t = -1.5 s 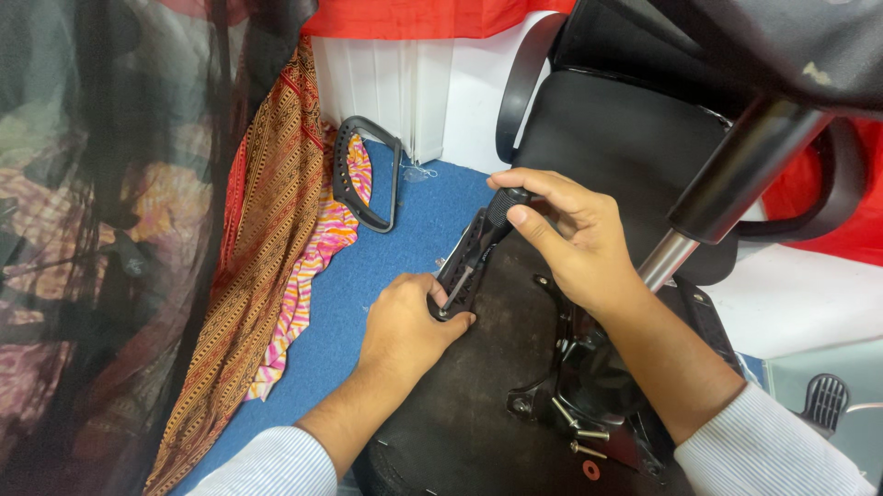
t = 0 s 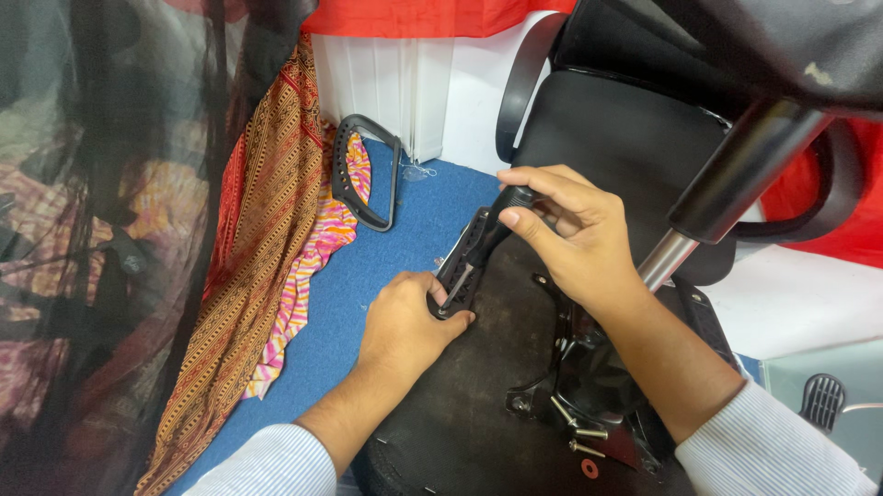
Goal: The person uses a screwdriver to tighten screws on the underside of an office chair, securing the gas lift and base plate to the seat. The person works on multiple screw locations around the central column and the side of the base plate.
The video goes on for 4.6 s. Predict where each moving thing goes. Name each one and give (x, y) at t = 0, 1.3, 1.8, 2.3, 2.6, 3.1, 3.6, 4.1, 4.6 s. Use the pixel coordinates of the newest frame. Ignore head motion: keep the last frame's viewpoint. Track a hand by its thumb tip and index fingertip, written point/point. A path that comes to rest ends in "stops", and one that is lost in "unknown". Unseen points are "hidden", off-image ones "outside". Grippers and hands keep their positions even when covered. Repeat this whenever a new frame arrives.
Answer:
right hand: (503, 216)/(498, 174) (508, 219)/(500, 169) (511, 214)/(502, 175) (515, 208)/(508, 155) (501, 217)/(494, 177) (499, 220)/(491, 181) (500, 215)/(492, 179) stops

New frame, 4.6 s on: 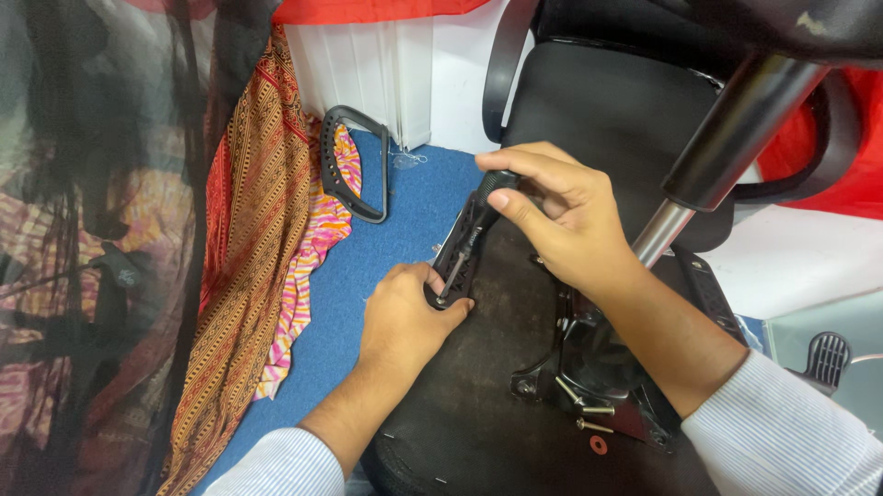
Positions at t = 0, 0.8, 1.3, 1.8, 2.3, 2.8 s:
right hand: (494, 199)/(481, 159) (491, 211)/(476, 165) (483, 217)/(473, 176) (483, 219)/(476, 167) (484, 215)/(479, 165) (485, 217)/(481, 172)

